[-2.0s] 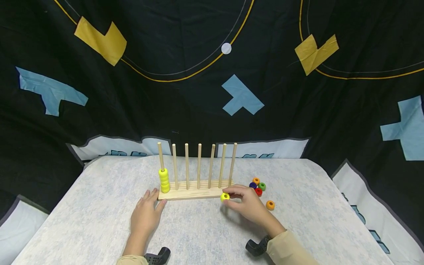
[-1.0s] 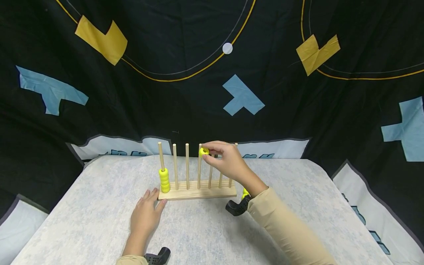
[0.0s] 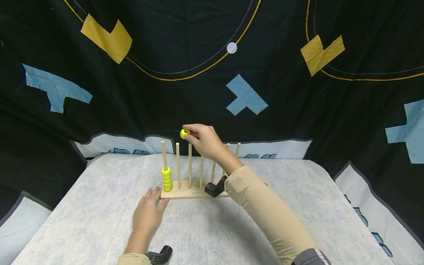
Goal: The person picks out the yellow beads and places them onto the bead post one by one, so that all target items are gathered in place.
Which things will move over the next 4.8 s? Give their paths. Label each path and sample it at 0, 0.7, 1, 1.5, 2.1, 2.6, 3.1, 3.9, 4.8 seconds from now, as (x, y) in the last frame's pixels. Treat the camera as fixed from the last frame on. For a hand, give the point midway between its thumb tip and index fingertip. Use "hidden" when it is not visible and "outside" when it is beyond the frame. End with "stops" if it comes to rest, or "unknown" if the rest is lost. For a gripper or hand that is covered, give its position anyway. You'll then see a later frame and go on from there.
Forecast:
yellow bead: (184, 134) (165, 138) (164, 139) (166, 166) stops
right hand: (179, 133) (160, 138) (158, 139) (157, 142) (165, 155) (179, 180) (203, 191) (236, 186) (239, 192)

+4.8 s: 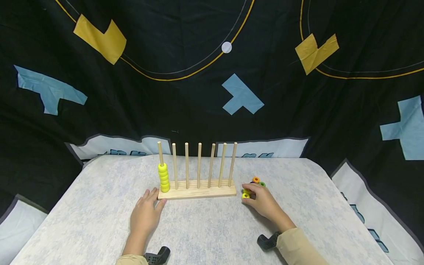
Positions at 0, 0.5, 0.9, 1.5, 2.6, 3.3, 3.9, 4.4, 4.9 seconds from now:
yellow bead: (245, 196) (246, 196) (245, 197) (245, 198) (232, 201) (209, 197) (201, 168) (197, 148) (193, 135)
right hand: (236, 191) (238, 195) (238, 195) (237, 197) (224, 201) (201, 196) (194, 168) (190, 147) (186, 134)

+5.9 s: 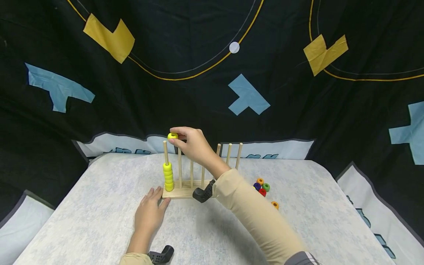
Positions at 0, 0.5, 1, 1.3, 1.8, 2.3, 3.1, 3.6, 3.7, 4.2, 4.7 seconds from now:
yellow bead: (172, 137) (165, 138) (167, 161) stops
right hand: (166, 138) (158, 140) (161, 142) (167, 149) (190, 180) (212, 195) (243, 188) (245, 190) (245, 191) stops

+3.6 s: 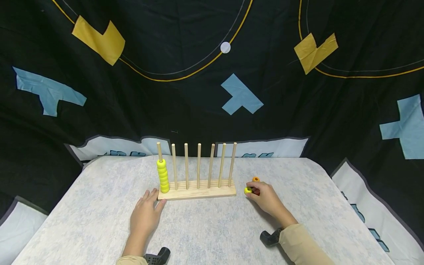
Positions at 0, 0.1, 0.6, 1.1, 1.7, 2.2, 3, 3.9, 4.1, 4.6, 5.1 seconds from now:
yellow bead: (248, 190) (248, 191) (246, 192) (246, 191) (246, 193) (240, 193) (211, 188) (198, 147) (198, 141) (189, 137) (169, 137)
right hand: (241, 189) (240, 190) (238, 190) (237, 190) (237, 193) (232, 193) (203, 188) (190, 147) (190, 141) (181, 137) (162, 138)

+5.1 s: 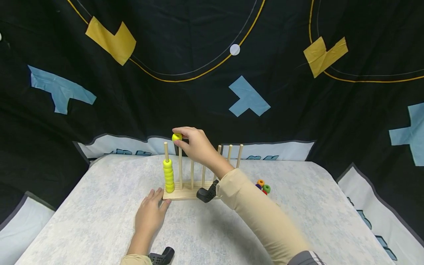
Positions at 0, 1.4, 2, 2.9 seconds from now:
yellow bead: (177, 137) (167, 157) stops
right hand: (169, 138) (160, 143) (180, 161) (213, 188)

